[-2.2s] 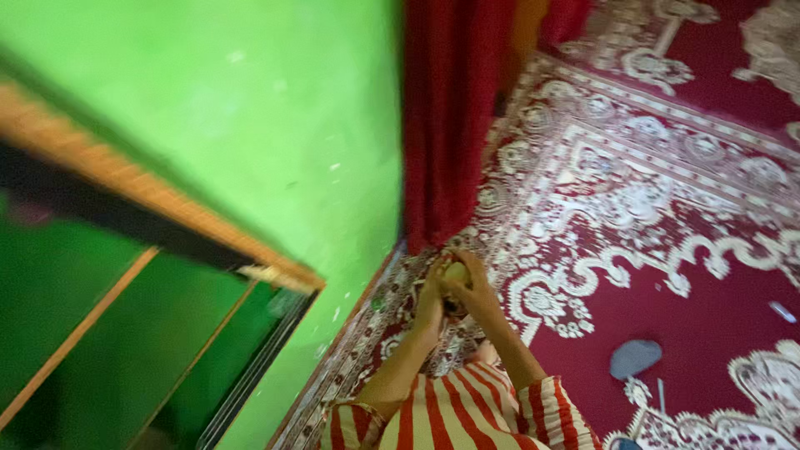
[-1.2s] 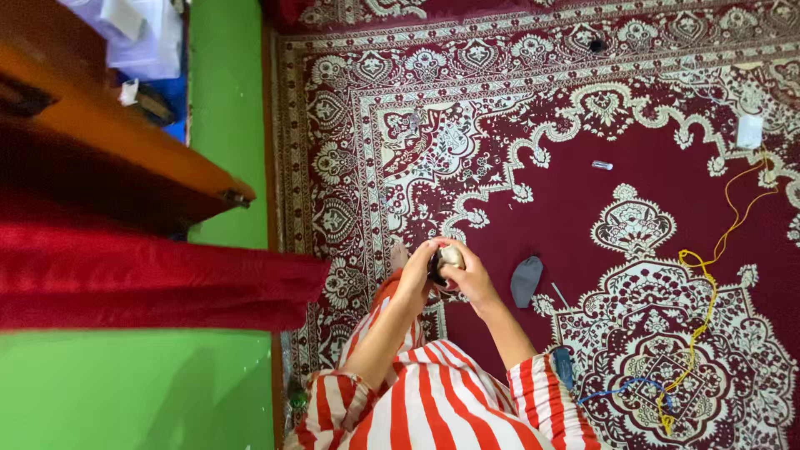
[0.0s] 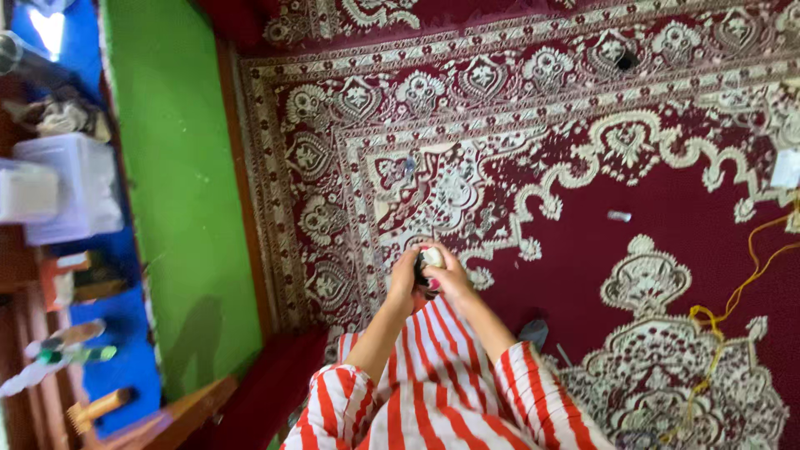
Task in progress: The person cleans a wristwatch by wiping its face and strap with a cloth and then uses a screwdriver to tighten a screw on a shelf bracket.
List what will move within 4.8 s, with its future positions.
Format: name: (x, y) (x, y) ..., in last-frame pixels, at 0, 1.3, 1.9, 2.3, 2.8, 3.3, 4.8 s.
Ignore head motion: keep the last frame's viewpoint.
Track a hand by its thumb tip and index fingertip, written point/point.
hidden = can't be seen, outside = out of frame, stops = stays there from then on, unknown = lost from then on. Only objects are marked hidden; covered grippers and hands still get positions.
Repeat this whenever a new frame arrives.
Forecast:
metal wristwatch with blue dial: (409, 166) (413, 187) (414, 192) (415, 197) (415, 180) hidden (464, 255)
cream, black and pink patterned cloth: (429, 265) (418, 200) (421, 200) (423, 198) (426, 192) (426, 197) (499, 292)
left hand: (415, 250)/(423, 253) (411, 180)/(399, 176) (414, 179)/(405, 185) (414, 182)/(412, 184) (416, 167)/(419, 175) (413, 163)/(426, 162) (454, 290)/(497, 271)
right hand: (425, 272)/(421, 247) (415, 201)/(418, 190) (419, 198)/(420, 192) (422, 199)/(425, 189) (427, 193)/(431, 177) (437, 195)/(428, 174) (494, 300)/(502, 279)

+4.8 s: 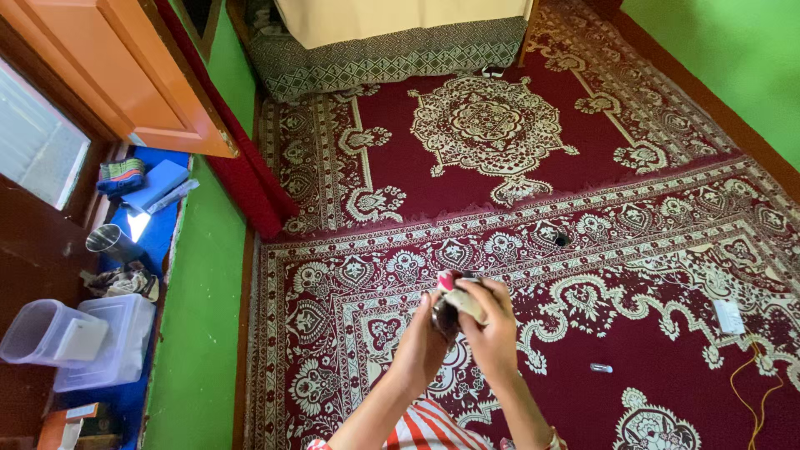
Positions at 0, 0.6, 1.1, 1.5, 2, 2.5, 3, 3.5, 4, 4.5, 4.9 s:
metal wristwatch with blue dial: (444, 318) (450, 324) (440, 323) (437, 329) (436, 317) (454, 320) (473, 323) hidden hidden hidden (430, 357)
cream, black and pink patterned cloth: (462, 300) (471, 312) (480, 319) (453, 359) (473, 377) (473, 352) (484, 345) (484, 322) (433, 323) (463, 331) (465, 365)
left hand: (425, 293)/(457, 284) (455, 325)/(458, 296) (439, 302)/(446, 288) (434, 298)/(443, 288) (428, 297)/(428, 286) (447, 310)/(475, 314) (459, 315)/(478, 318) (448, 320)/(467, 305) (421, 304)/(423, 296) (422, 325)/(429, 317) (414, 352)/(419, 346)
right hand: (462, 312)/(461, 284) (469, 325)/(474, 298) (476, 327)/(485, 305) (444, 364)/(453, 320) (462, 382)/(460, 363) (471, 348)/(465, 327) (485, 324)/(485, 305) (485, 316)/(493, 290) (436, 323)/(435, 298) (466, 324)/(474, 306) (462, 354)/(468, 342)

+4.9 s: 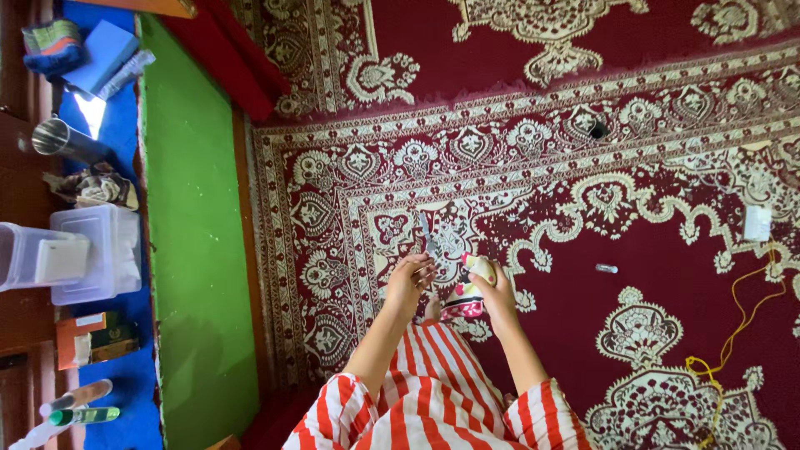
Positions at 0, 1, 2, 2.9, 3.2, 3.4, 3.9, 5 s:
metal wristwatch with blue dial: (429, 241) (429, 241) (426, 249) (445, 238) (442, 207) (444, 198) (469, 199) (484, 212)
cream, black and pink patterned cloth: (471, 285) (431, 280) (429, 268) (436, 254) (455, 245) (481, 222) (489, 226) (507, 231)
left hand: (416, 263)/(423, 257) (421, 259)/(427, 259) (426, 248)/(418, 238) (437, 240)/(445, 236) (433, 193)/(445, 187) (424, 174)/(449, 168) (456, 185)/(481, 167) (482, 212)/(501, 183)
right hand: (471, 276)/(479, 260) (429, 273)/(433, 268) (427, 267)/(436, 249) (437, 262)/(440, 240) (456, 236)/(456, 216) (493, 208)/(504, 191) (472, 234)/(479, 215) (492, 227)/(502, 217)

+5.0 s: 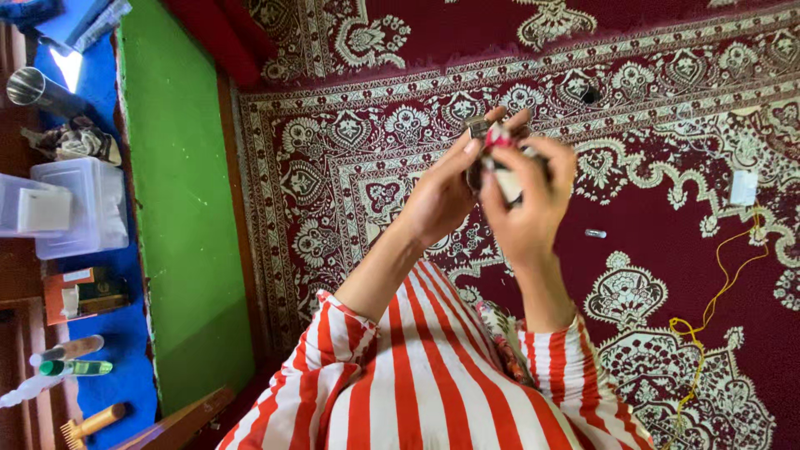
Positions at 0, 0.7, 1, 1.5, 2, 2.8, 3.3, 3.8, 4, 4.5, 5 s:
metal wristwatch with blue dial: (479, 148) (473, 145) (468, 139) (464, 145) (484, 161) (446, 169) (463, 165) (470, 158) stops
cream, black and pink patterned cloth: (508, 169) (484, 189) (494, 178) (499, 186) (496, 206) (471, 251) (483, 246) (493, 210) stops
left hand: (475, 139)/(500, 110) (441, 118)/(490, 99) (442, 125)/(490, 106) (464, 146)/(494, 125) (481, 158)/(486, 184) (438, 124)/(457, 149) (459, 127)/(484, 142) (452, 127)/(482, 131) (451, 129)/(480, 125) (450, 128)/(477, 122) (454, 132)/(475, 114)
right hand: (488, 166)/(501, 149) (461, 198)/(457, 183) (468, 180)/(474, 164) (480, 181)/(481, 165) (515, 173)/(512, 113) (461, 232)/(450, 208) (469, 204)/(468, 204) (483, 182)/(512, 164) (477, 188)/(504, 174) (476, 186)/(490, 184) (476, 186)/(487, 183)

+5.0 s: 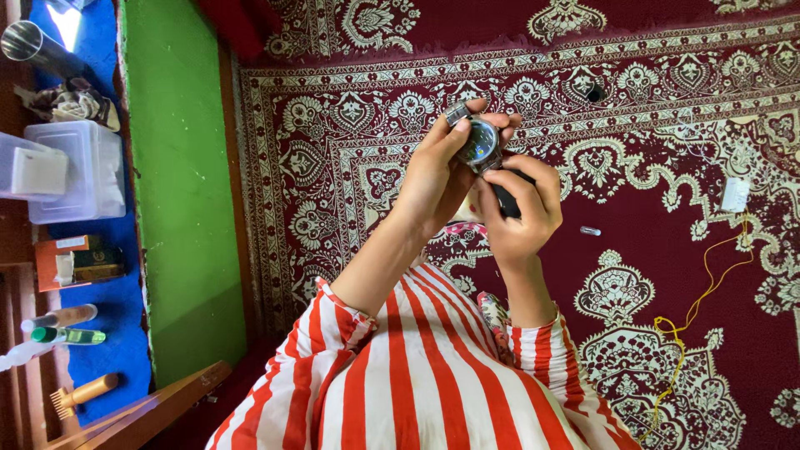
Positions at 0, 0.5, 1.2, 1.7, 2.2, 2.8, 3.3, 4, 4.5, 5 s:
metal wristwatch with blue dial: (476, 141) (481, 147) (471, 147) (478, 132) (483, 138) (474, 152) (467, 159) (494, 144) (432, 151) (436, 159)
cream, black and pink patterned cloth: (492, 204) (502, 201) (496, 205) (480, 187) (475, 187) (531, 182) (462, 226) (499, 197) (462, 226) (487, 159)
left hand: (460, 118)/(483, 99) (465, 127)/(490, 108) (413, 103)/(484, 104) (424, 105)/(506, 103) (445, 113)/(509, 112) (460, 122)/(493, 106) (459, 123)/(500, 124) (472, 147)/(479, 157) (411, 107)/(447, 118) (422, 121)/(466, 116)
right hand: (480, 175)/(491, 171) (479, 182)/(493, 183) (519, 179)/(544, 162) (468, 174)/(482, 155) (473, 182)/(467, 169) (562, 157)/(571, 140) (504, 156)/(479, 142) (510, 154)/(519, 135) (447, 204)/(451, 177) (535, 175)/(554, 134)

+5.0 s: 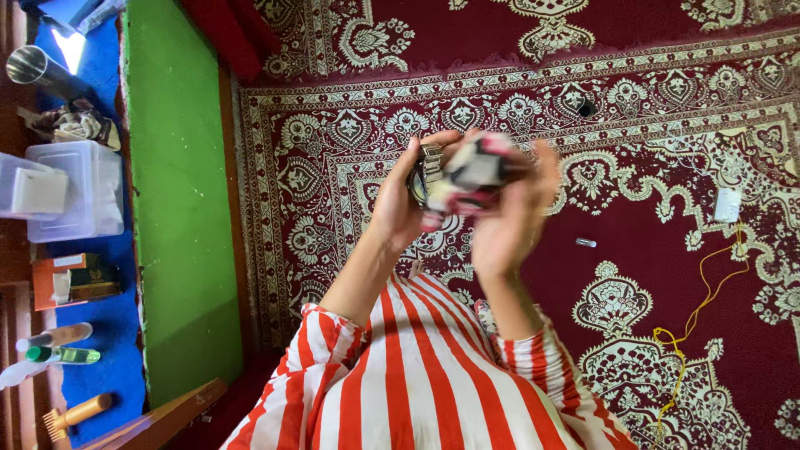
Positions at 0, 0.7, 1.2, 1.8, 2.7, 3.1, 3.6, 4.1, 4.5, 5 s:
metal wristwatch with blue dial: (426, 175) (455, 166) (457, 155) (453, 163) (460, 172) (453, 165) (456, 166) stops
cream, black and pink patterned cloth: (475, 175) (483, 190) (503, 193) (467, 186) (489, 196) (459, 221) (465, 228) (476, 225) (477, 237) (492, 238)
left hand: (413, 139)/(454, 135) (441, 158)/(461, 133) (448, 157)/(452, 138) (442, 159)/(456, 150) (438, 163)/(455, 153) (431, 156)/(449, 150) stops
right hand: (521, 189)/(537, 150) (471, 182)/(494, 165) (523, 172)/(548, 155) (459, 180)/(465, 168) (488, 175)/(496, 161) (445, 209)/(466, 171) (462, 199)/(474, 209) (467, 209)/(470, 197) (475, 208)/(481, 217) (527, 189)/(497, 200)

